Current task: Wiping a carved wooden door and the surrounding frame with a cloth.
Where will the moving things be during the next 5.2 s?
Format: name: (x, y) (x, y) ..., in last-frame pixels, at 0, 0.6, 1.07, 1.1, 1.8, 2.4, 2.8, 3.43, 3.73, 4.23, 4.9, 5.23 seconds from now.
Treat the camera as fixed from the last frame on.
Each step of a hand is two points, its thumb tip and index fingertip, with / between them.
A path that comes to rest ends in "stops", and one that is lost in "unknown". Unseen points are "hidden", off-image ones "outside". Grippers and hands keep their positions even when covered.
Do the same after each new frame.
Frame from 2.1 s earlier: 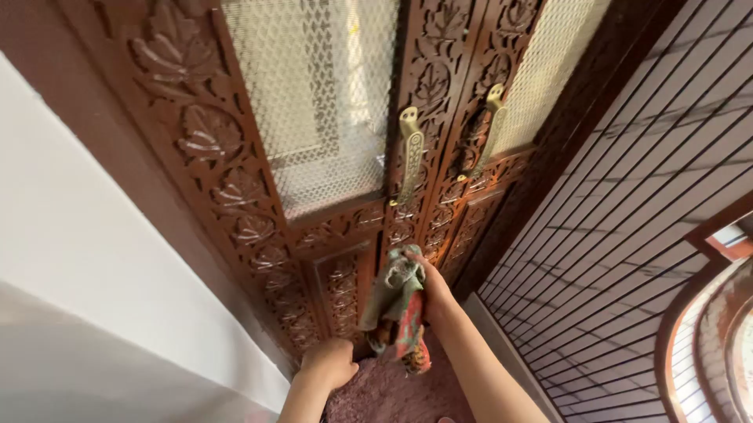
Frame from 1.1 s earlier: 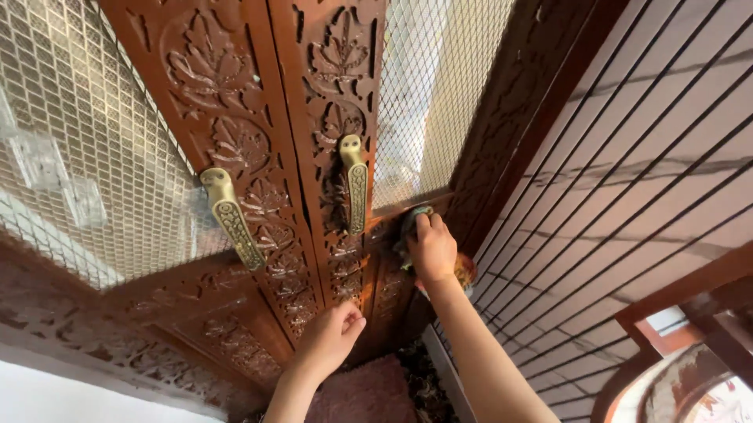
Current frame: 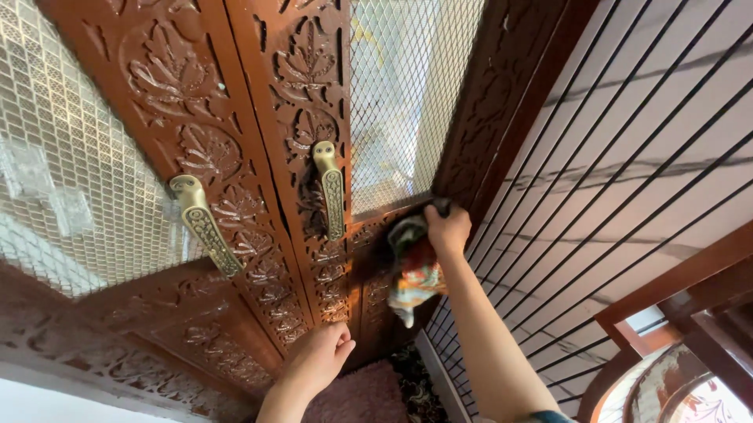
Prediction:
green and orange patterned cloth: (414, 261) (395, 261) (342, 278) (347, 278) (217, 345) (187, 336) (226, 307) (147, 347) outside outside outside outside
left hand: (352, 344)/(342, 344) (351, 350)/(340, 349) (322, 346)/(312, 348) (320, 344)/(310, 345) (202, 348)/(204, 350) (171, 374)/(192, 367) (188, 367)/(207, 365) (148, 366)/(170, 358) (152, 365)/(170, 363) (185, 357)/(201, 356) unknown
right hand: (429, 206)/(442, 203) (364, 247)/(374, 231) (379, 228)/(374, 230) (381, 228)/(372, 231) (183, 358)/(195, 322) (192, 296)/(213, 293) (209, 284)/(233, 263) (134, 315)/(157, 277) outside outside/(5, 257) outside outside

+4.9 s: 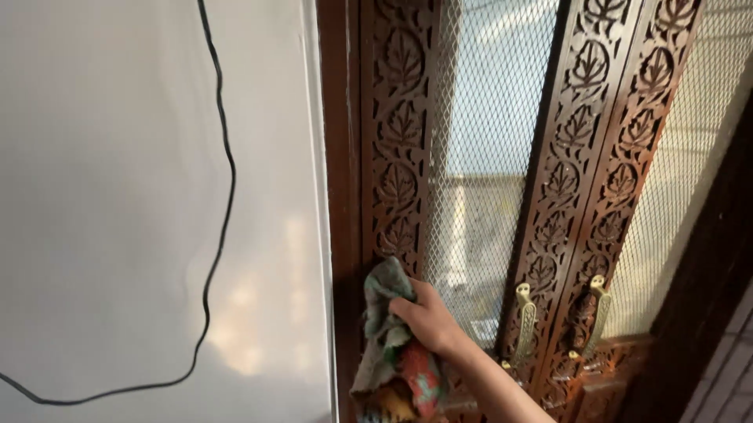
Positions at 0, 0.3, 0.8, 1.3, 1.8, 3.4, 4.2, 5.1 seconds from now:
green and orange patterned cloth: (391, 341) (407, 199) (418, 233) (431, 176) (426, 133) (503, 86) (458, 315) (450, 328)
right hand: (395, 305)/(395, 291) (395, 228)/(404, 201) (406, 196)/(410, 161) (417, 126)/(422, 99) (411, 67)/(414, 43) (480, 49)/outside (474, 337)/(473, 310) (465, 349)/(457, 313)

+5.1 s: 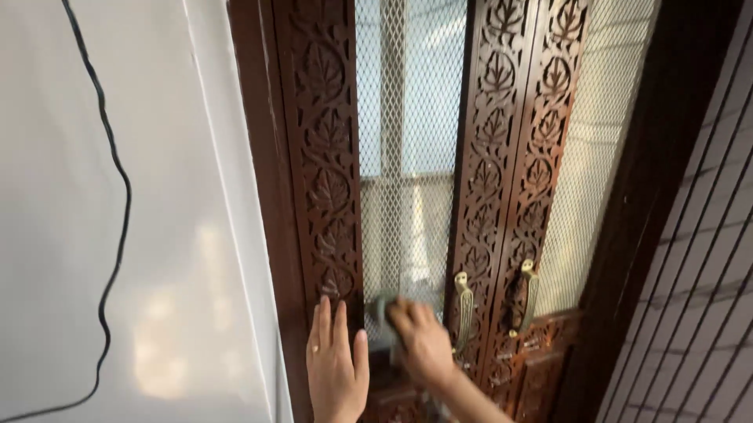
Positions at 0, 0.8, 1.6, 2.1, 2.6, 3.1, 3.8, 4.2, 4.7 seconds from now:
green and orange patterned cloth: (388, 320) (404, 353) (425, 399) (508, 262) (512, 317) (501, 316) (500, 363) (488, 354) (446, 303)
left hand: (361, 329)/(339, 303) (383, 324)/(363, 293) (442, 287)/(422, 255) (506, 324)/(487, 294) (534, 341)/(511, 319) (514, 346)/(500, 328) (461, 306)/(455, 308) (464, 310)/(460, 314) (411, 332)/(436, 329)
right hand: (403, 337)/(394, 306) (391, 336)/(384, 320) (409, 339)/(409, 316) (508, 281)/(517, 255) (517, 330)/(518, 321) (497, 324)/(503, 305) (478, 320)/(478, 315) (482, 329)/(482, 319) (445, 322)/(444, 303)

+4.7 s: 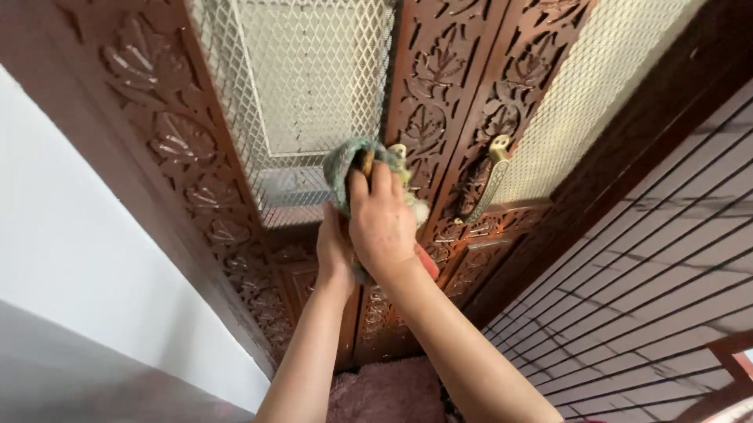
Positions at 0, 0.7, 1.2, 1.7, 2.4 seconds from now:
green and orange patterned cloth: (365, 176) (295, 253) (328, 297) (399, 311) (507, 306)
left hand: (324, 204)/(359, 203) (283, 280)/(311, 281) (274, 281)/(308, 279) (389, 306)/(380, 295) (495, 295)/(506, 298)
right hand: (359, 200)/(362, 177) (312, 258)/(307, 244) (330, 260)/(327, 263) (431, 286)/(422, 286) (523, 312)/(545, 276)

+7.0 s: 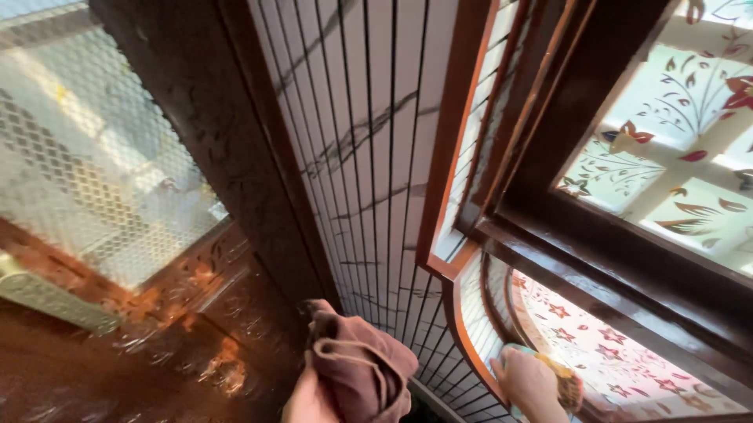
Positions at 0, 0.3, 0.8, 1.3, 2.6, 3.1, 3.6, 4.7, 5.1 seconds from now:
brown cloth: hidden (315, 362) (199, 391) (94, 336) hidden hidden (244, 255) (269, 215) outside
right hand: (484, 374)/(497, 365) (343, 388)/(333, 364) outside/(225, 399) (219, 342)/(204, 338) (172, 64)/(187, 45) (207, 95)/(212, 88) (238, 149)/(254, 159) (275, 221)/(265, 191) outside

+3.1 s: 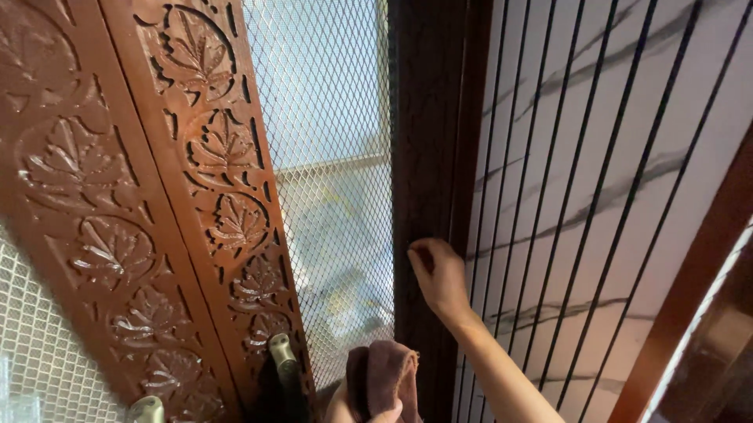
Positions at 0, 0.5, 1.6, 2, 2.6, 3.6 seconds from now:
brown cloth: hidden (405, 395) (440, 360) (457, 152) (439, 246) (438, 291)
right hand: (418, 247)/(422, 242) (427, 292)/(435, 303) (459, 373)/(456, 340) (431, 181)/(443, 139) (447, 249)/(448, 222) (461, 280)/(436, 259)

